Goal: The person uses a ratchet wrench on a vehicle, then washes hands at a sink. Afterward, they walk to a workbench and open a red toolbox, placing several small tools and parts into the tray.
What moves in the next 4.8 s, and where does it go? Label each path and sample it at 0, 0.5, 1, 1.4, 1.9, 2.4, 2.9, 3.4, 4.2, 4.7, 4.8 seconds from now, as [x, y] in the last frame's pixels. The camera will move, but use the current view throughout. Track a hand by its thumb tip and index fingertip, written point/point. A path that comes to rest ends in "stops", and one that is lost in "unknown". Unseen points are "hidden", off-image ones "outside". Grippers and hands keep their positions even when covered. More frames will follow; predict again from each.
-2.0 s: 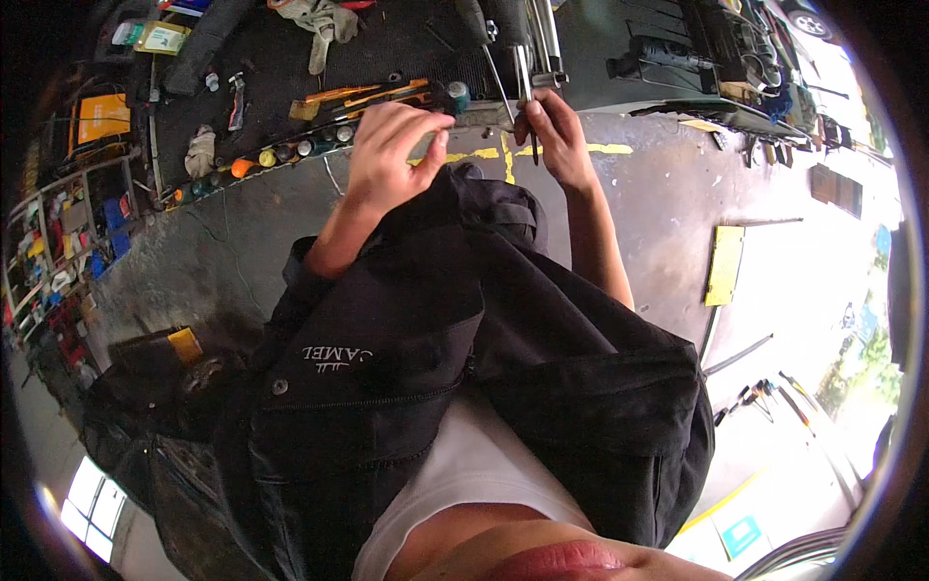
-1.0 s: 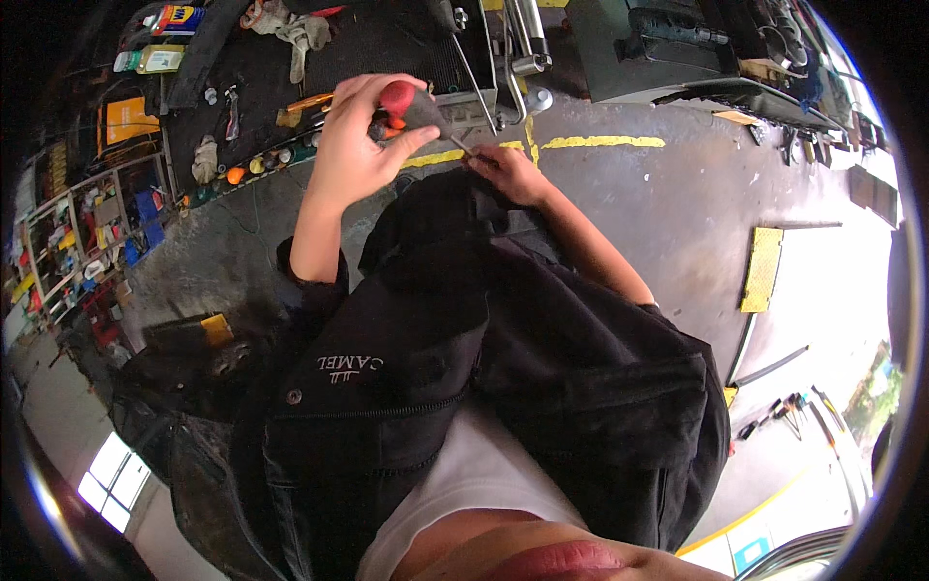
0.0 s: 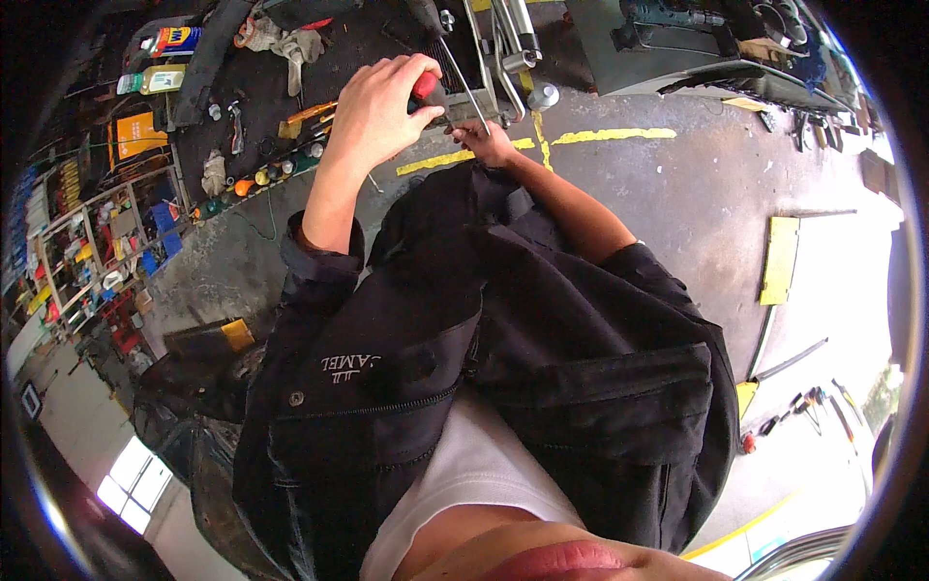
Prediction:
black screwdriver with red cap: [436, 29] [434, 30] [429, 30] [427, 28] [426, 27] [423, 27] [426, 26] [430, 21] [517, 33] [544, 78] [541, 79]
left hand: [438, 108]/[433, 74] [442, 106]/[420, 71] [445, 105]/[421, 71] [436, 106]/[400, 76] [450, 89]/[400, 66] [440, 93]/[409, 69] [450, 87]/[410, 75] [395, 62]/[380, 59] [499, 132]/[496, 112] [495, 126]/[494, 110] [489, 129]/[489, 114]
right hand: [451, 132]/[449, 131] [452, 133]/[450, 136] [450, 134]/[446, 136] [459, 141]/[450, 133] [465, 140]/[457, 135] [453, 135]/[451, 139] [450, 129]/[450, 134] [494, 110]/[467, 127] [496, 150]/[493, 151] [567, 88]/[570, 45] [548, 74]/[554, 33]

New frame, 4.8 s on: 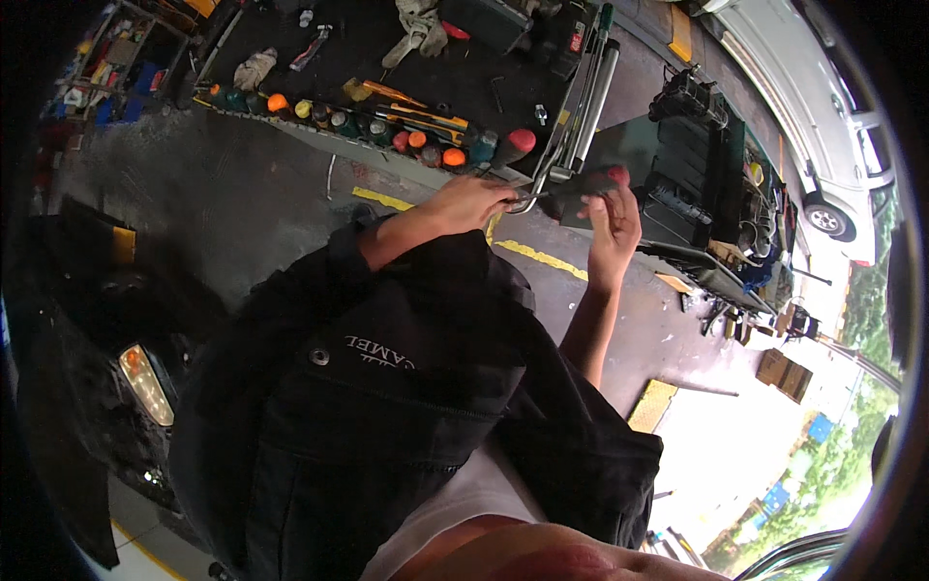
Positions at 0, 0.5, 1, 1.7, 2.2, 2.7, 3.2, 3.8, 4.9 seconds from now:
black screwdriver with red cap: [569, 196] [560, 178] [541, 167] [539, 161] stops
left hand: [506, 207]/[511, 196] [481, 204]/[482, 189] [470, 201]/[472, 188] [473, 212]/[480, 193] [476, 215]/[483, 186] [487, 224]/[490, 190] [478, 220]/[484, 189] [473, 241]/[491, 230] [645, 335]/[647, 332]
right hand: [589, 200]/[609, 174] [559, 176]/[582, 159] [532, 170]/[556, 145] [537, 164]/[556, 121] [533, 164]/[546, 127] [530, 166]/[544, 129] [523, 169]/[547, 126] [532, 244]/[545, 234] [564, 400]/[569, 395]

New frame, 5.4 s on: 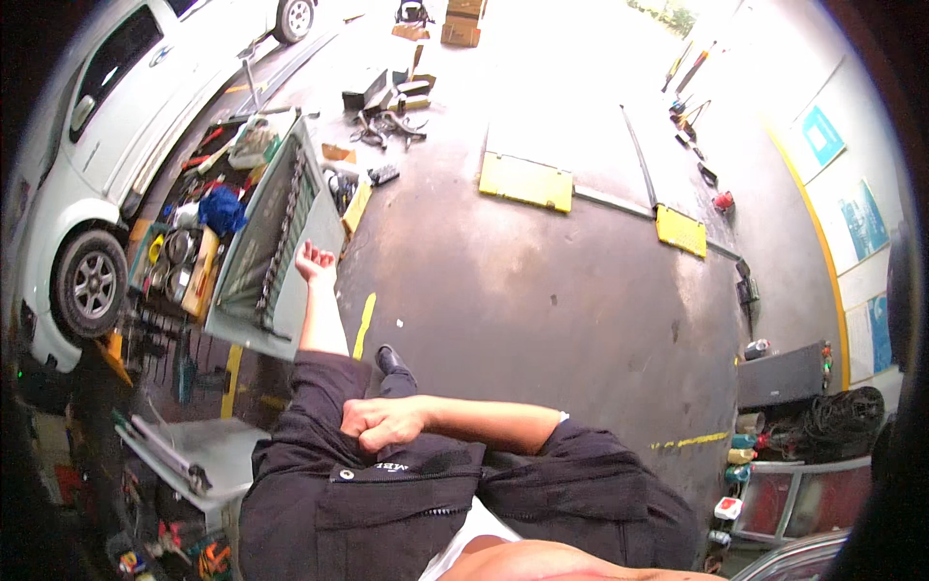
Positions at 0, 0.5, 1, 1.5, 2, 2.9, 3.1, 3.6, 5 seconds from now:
left hand: [306, 240]/[311, 239] [443, 158]/[448, 156] [453, 127]/[454, 124] [460, 86]/[461, 85] [455, 50]/[457, 50] [477, 22]/[480, 22] [478, 18]/[481, 18] [482, 5]/[487, 5] outside
right hand: [365, 454]/[372, 439] [346, 222]/[339, 230] [484, 138]/[481, 136] [485, 87]/[482, 85] [476, 52]/[475, 53] [492, 20]/[492, 21] [495, 20]/[494, 21] [499, 8]/[499, 9] outside

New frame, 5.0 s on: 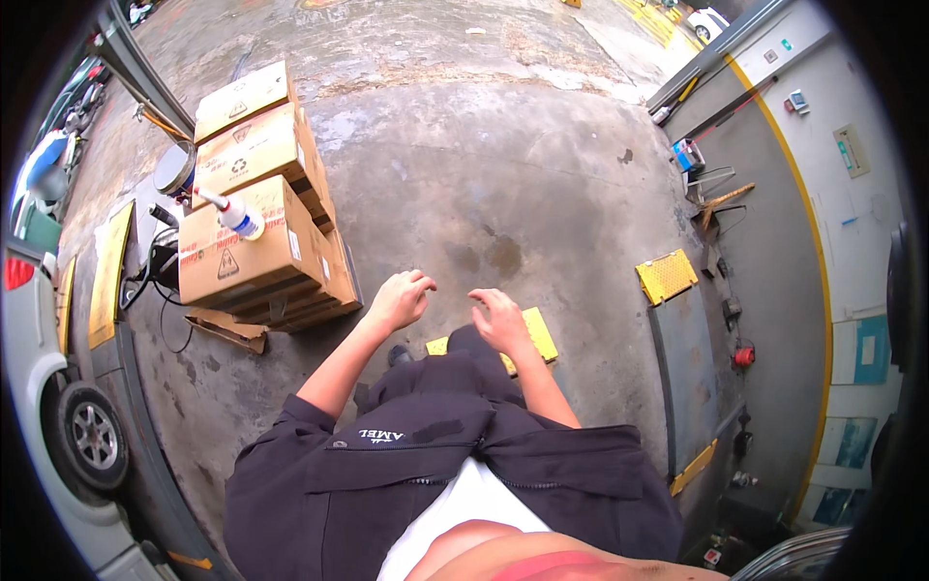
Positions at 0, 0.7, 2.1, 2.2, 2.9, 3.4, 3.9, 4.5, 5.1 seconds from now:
chrome faucet lever: hidden hidden hidden hidden hidden [141, 83] [133, 110] stops
left hand: [422, 299]/[430, 290] [438, 125]/[440, 120] [333, 17]/[332, 17] [327, 17]/[326, 18] [238, 45]/[236, 47] [206, 66]/[205, 67] [187, 76]/[187, 78] [161, 122]/[164, 121] [157, 143]/[158, 140]
right hand: [475, 310]/[474, 297] [471, 120]/[467, 120] [344, 6]/[342, 10] [336, 7]/[334, 10] [236, 32]/[235, 35] [184, 66]/[185, 68] [136, 118]/[129, 119] [138, 126]/[141, 125] [152, 111]/[148, 110]

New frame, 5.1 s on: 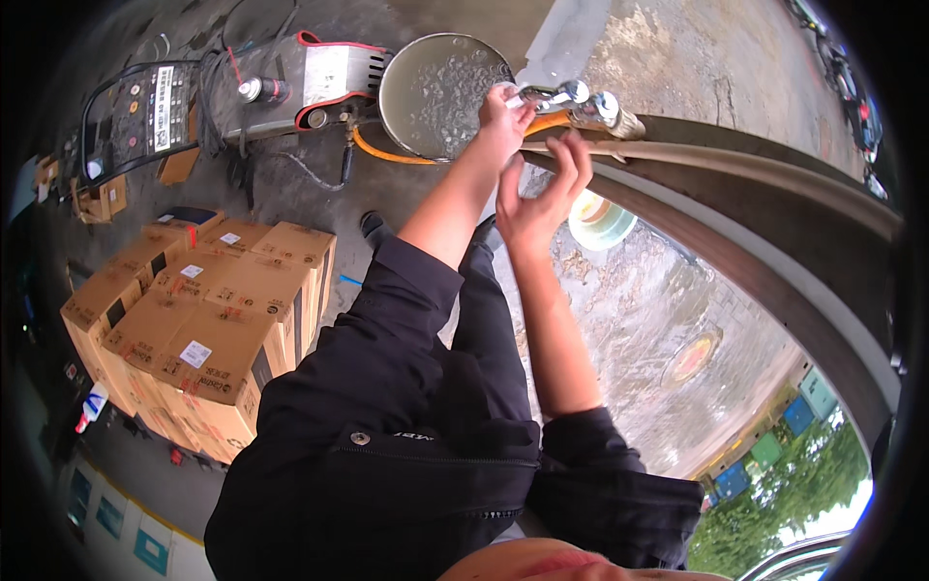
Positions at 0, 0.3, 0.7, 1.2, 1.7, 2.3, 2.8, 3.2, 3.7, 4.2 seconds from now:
chrome faucet lever: [568, 94] [568, 94] [568, 94] [568, 94] [568, 94] [568, 94] [568, 94] [568, 94] [548, 95] [556, 91]
left hand: [499, 84]/[512, 87] [501, 83]/[519, 91] [477, 80]/[502, 84] [472, 80]/[497, 83] [519, 70]/[517, 81] [489, 91]/[513, 90] [487, 74]/[506, 81] [499, 77]/[520, 89] [525, 65]/[529, 85] [471, 79]/[524, 76]
right hand: [520, 153]/[546, 138] [524, 96]/[507, 97] [478, 64]/[481, 91] [471, 94]/[476, 93] [534, 81]/[512, 77] [490, 76]/[492, 95] [503, 65]/[490, 91] [489, 83]/[497, 85] [526, 119]/[528, 116] [566, 135]/[575, 118]

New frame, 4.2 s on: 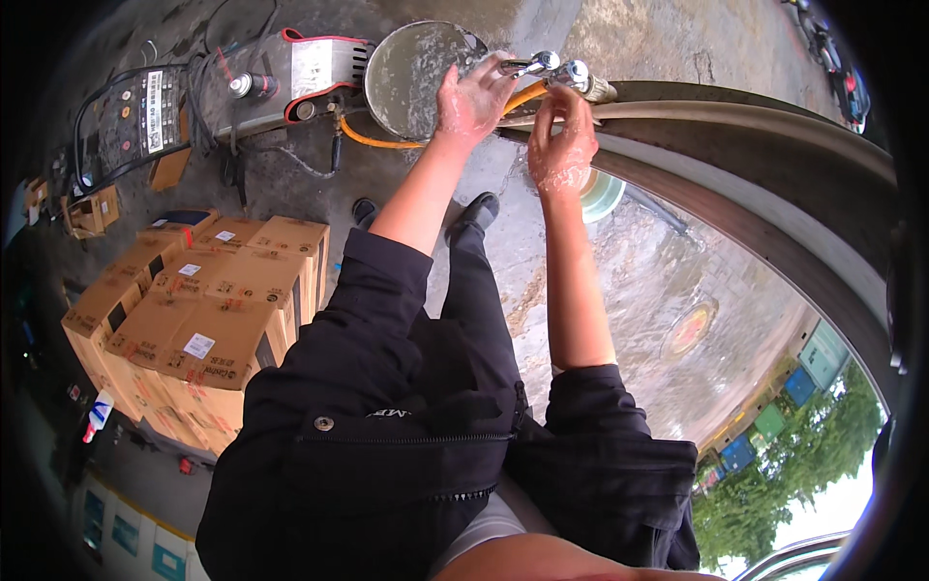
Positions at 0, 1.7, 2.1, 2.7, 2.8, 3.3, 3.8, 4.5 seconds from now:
left hand: [455, 61]/[504, 55] [510, 221]/[544, 272] [577, 316]/[589, 305] [566, 417]/[572, 428] [551, 424]/[553, 431] [509, 528]/[505, 518] [391, 559]/[395, 552] [325, 521]/[320, 519]
right hand: [544, 104]/[552, 88] [574, 300]/[568, 287] [588, 404]/[594, 395] [511, 489]/[510, 486] [489, 496]/[491, 491] [396, 564]/[382, 559] [301, 554]/[296, 546] [297, 514]/[295, 509]

